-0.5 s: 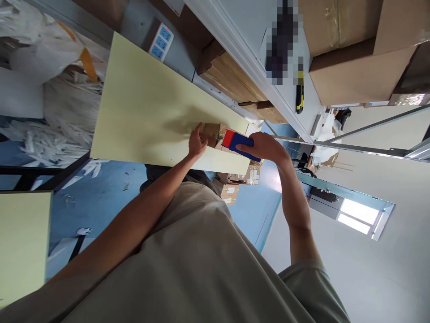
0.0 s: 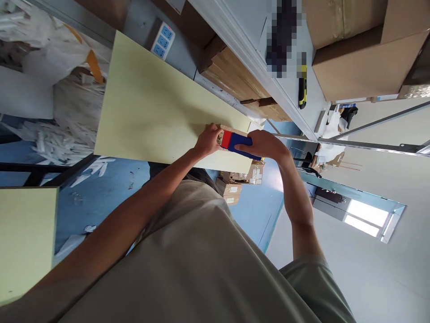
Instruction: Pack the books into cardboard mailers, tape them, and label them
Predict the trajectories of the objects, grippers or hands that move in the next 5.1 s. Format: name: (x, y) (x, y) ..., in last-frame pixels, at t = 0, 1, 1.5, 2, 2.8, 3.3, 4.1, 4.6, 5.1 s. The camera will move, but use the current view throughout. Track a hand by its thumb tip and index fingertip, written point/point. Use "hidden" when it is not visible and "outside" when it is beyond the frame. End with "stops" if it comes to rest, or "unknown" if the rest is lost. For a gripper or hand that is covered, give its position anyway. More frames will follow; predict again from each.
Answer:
small brown cardboard mailer box: (219, 133) (235, 141) (231, 141) (235, 143) (231, 142) (229, 142) (230, 143) (286, 156) (286, 156)
blue and orange tape dispenser: (240, 144) (244, 146) (246, 146) (271, 153) (269, 156) (262, 155) (258, 154) (305, 135) (312, 119)
left hand: (224, 146)/(226, 135) (219, 141)/(212, 132) (214, 135)/(209, 134) (218, 135)/(212, 135) (214, 135)/(212, 135) (213, 135)/(210, 134) (217, 136)/(212, 134) (296, 145)/(301, 134) (305, 136)/(314, 125)
right hand: (235, 148)/(248, 149) (239, 148)/(240, 144) (240, 149)/(240, 142) (265, 157)/(267, 156) (264, 159)/(266, 160) (258, 159)/(259, 157) (254, 156)/(254, 155) (297, 142)/(297, 134) unknown

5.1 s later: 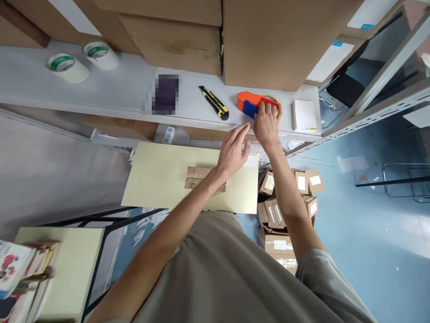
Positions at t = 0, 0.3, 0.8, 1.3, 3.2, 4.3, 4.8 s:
blue and orange tape dispenser: (256, 120) (256, 108) stops
white adhesive label with yellow mark: (247, 160) (247, 160) (247, 160) (247, 160) (246, 160) (235, 154) (231, 156)
left hand: (247, 141)/(252, 124) (212, 164)/(203, 154) (203, 179)/(192, 177) (189, 181)/(190, 178) (238, 167)/(238, 166) (232, 145)/(231, 152) (227, 148)/(225, 151)

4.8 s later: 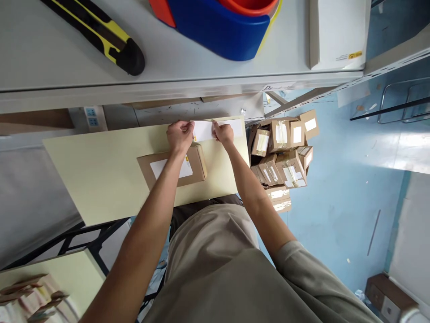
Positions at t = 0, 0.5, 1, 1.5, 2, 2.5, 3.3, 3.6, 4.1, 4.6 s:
white adhesive label with yellow mark: (204, 130) (204, 131) (182, 144) (190, 201) (190, 236) (188, 249) (152, 293) (133, 273) (37, 273) outside
translucent label backing paper: hidden hidden hidden hidden hidden hidden hidden (123, 238) (100, 206) outside
right hand: (209, 119)/(214, 134) (213, 120)/(215, 132) (209, 118)/(213, 131) (206, 184)/(208, 179) (206, 218)/(215, 204) (199, 219)/(206, 203) (153, 278)/(162, 259) (149, 251)/(161, 246) (68, 265)/(111, 249) outside/(20, 282)

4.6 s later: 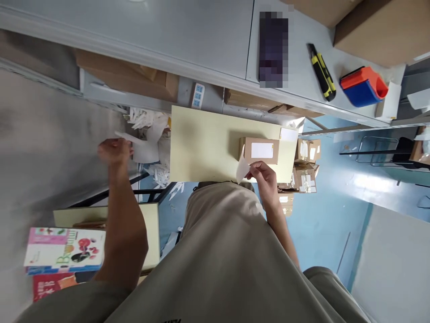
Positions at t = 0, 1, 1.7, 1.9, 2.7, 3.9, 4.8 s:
white adhesive label with yellow mark: (243, 170) (254, 154) (275, 160) (271, 159) (262, 152) (256, 148) (256, 149)
left hand: (124, 137)/(127, 139) (255, 161)/(245, 164) (272, 157)/(261, 159) (268, 155)/(259, 157) (255, 148)/(248, 152) (246, 145)/(245, 148) (248, 146)/(248, 148)
right hand: (251, 166)/(250, 173) (264, 157)/(258, 162) (288, 158)/(281, 160) (282, 159)/(277, 162) (273, 150)/(273, 157) (268, 149)/(266, 152) (263, 146)/(262, 148)

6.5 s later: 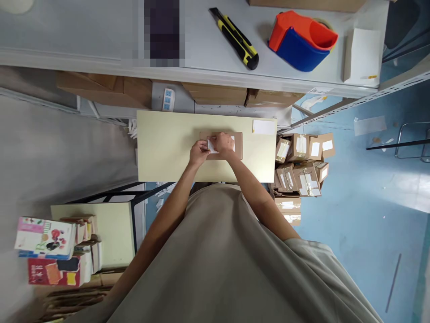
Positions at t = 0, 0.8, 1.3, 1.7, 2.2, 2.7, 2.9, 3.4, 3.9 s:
small brown cardboard mailer box: (222, 145) (221, 145) (224, 173) (227, 189) (261, 203) (313, 213) (313, 215) (346, 189) (310, 187)
white adhesive label with yellow mark: hidden (221, 143) (227, 163) (232, 180) (270, 197) (322, 208) (322, 209) (361, 189) (315, 190)
left hand: (210, 152)/(208, 144) (206, 166)/(204, 160) (209, 177)/(206, 169) (210, 194)/(209, 186) (248, 204)/(247, 196) (301, 217)/(299, 208) (303, 220)/(301, 213) (332, 212)/(328, 198) (298, 216)/(290, 208)

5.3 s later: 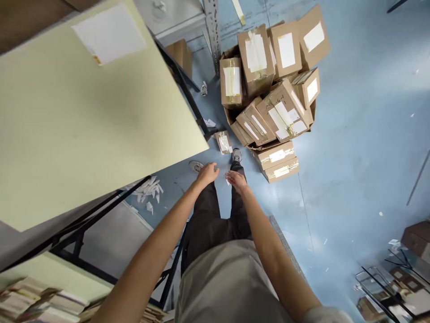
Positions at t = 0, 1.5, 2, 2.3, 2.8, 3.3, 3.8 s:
small brown cardboard mailer box: (223, 142) (246, 168) (330, 101) (300, 102) (309, 101) stops
white adhesive label with yellow mark: hidden (244, 169) (338, 90) (305, 96) (309, 101) stops
left hand: (217, 169)/(217, 165) (232, 165)/(230, 165) (307, 115)/(309, 88) (289, 117)/(289, 101) (200, 208)/(204, 198) outside unknown

